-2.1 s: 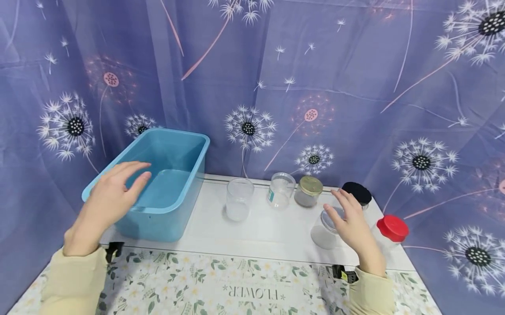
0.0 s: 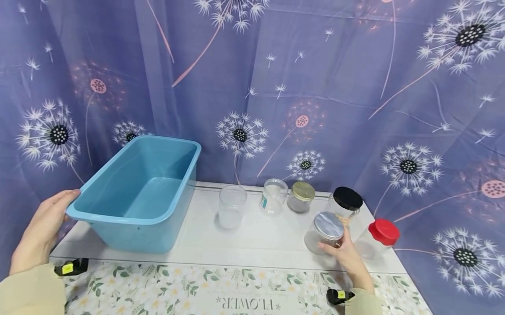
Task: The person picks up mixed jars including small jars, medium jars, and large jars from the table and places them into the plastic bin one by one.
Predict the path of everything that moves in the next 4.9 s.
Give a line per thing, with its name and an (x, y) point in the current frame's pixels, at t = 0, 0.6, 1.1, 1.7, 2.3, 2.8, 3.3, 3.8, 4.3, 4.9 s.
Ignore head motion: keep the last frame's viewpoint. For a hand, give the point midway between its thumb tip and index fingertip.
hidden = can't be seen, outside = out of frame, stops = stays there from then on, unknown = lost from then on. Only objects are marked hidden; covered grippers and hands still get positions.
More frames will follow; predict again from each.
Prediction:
clear jar with silver lid: (324, 234) (323, 233) (322, 227) (295, 198) (256, 185) (212, 187) (163, 183) (139, 170) (129, 180) (129, 192)
right hand: (329, 232) (328, 230) (325, 225) (299, 197) (258, 182) (214, 188) (167, 184) (144, 172) (128, 181) (128, 193)

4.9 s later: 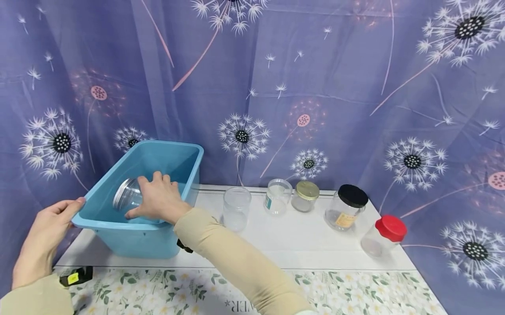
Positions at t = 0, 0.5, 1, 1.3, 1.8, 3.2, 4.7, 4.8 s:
clear jar with silver lid: (133, 197) (135, 204) (136, 205) (137, 221) stops
right hand: (132, 198) (137, 206) (138, 206) (137, 205) (135, 186) (344, 189) (355, 207) (353, 207)

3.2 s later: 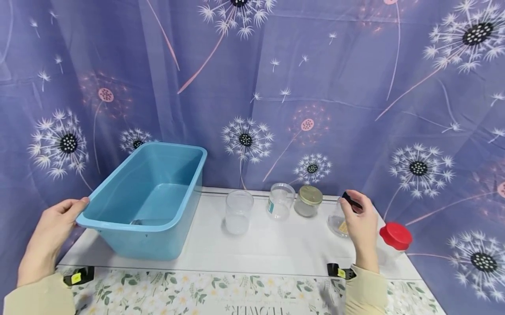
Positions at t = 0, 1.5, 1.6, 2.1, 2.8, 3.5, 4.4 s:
clear jar with black lid: (345, 214) (350, 214) (351, 214) (350, 214) (347, 207) (337, 195) (284, 185)
right hand: (347, 194) (359, 213) (357, 213) (355, 213) (351, 208) (339, 197) (287, 185)

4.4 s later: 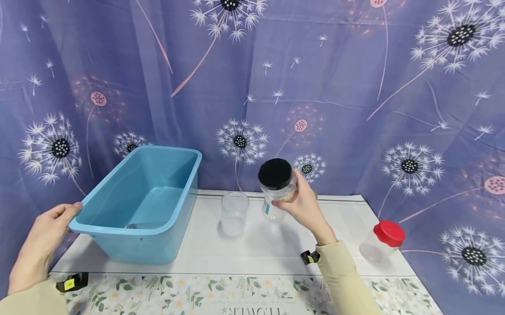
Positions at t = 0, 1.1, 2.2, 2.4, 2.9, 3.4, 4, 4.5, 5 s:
clear jar with black lid: (279, 185) (172, 165) (128, 195) (129, 198) (131, 205) (132, 208) (164, 188) stops
right hand: (282, 185) (182, 168) (134, 195) (135, 200) (136, 204) (139, 207) (132, 204) (142, 188) (188, 190)

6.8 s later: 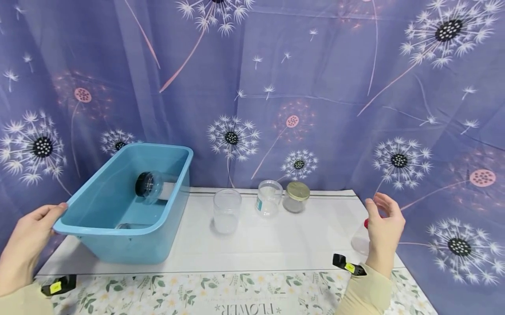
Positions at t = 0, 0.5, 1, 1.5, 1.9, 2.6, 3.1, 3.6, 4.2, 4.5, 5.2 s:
clear jar with red lid: (365, 238) (365, 238) (374, 236) (374, 236) (375, 236) (363, 217) (341, 206) (316, 199) (273, 199) (247, 200) (171, 175)
right hand: (376, 196) (402, 219) (390, 225) (376, 228) (378, 228) (365, 211) (343, 199) (317, 192) (274, 196) (244, 198) (171, 177)

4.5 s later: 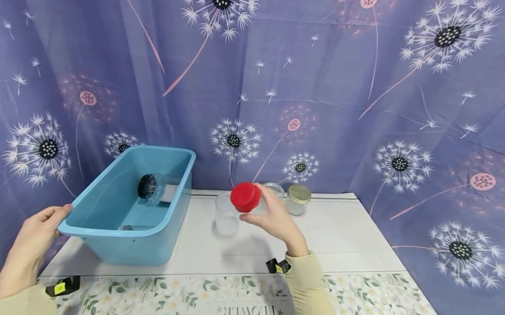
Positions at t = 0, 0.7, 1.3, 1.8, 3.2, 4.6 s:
clear jar with red lid: (250, 201) (176, 176) (131, 181) (133, 195) (148, 207) (148, 207)
right hand: (247, 200) (175, 179) (127, 183) (129, 197) (126, 202) (207, 187)

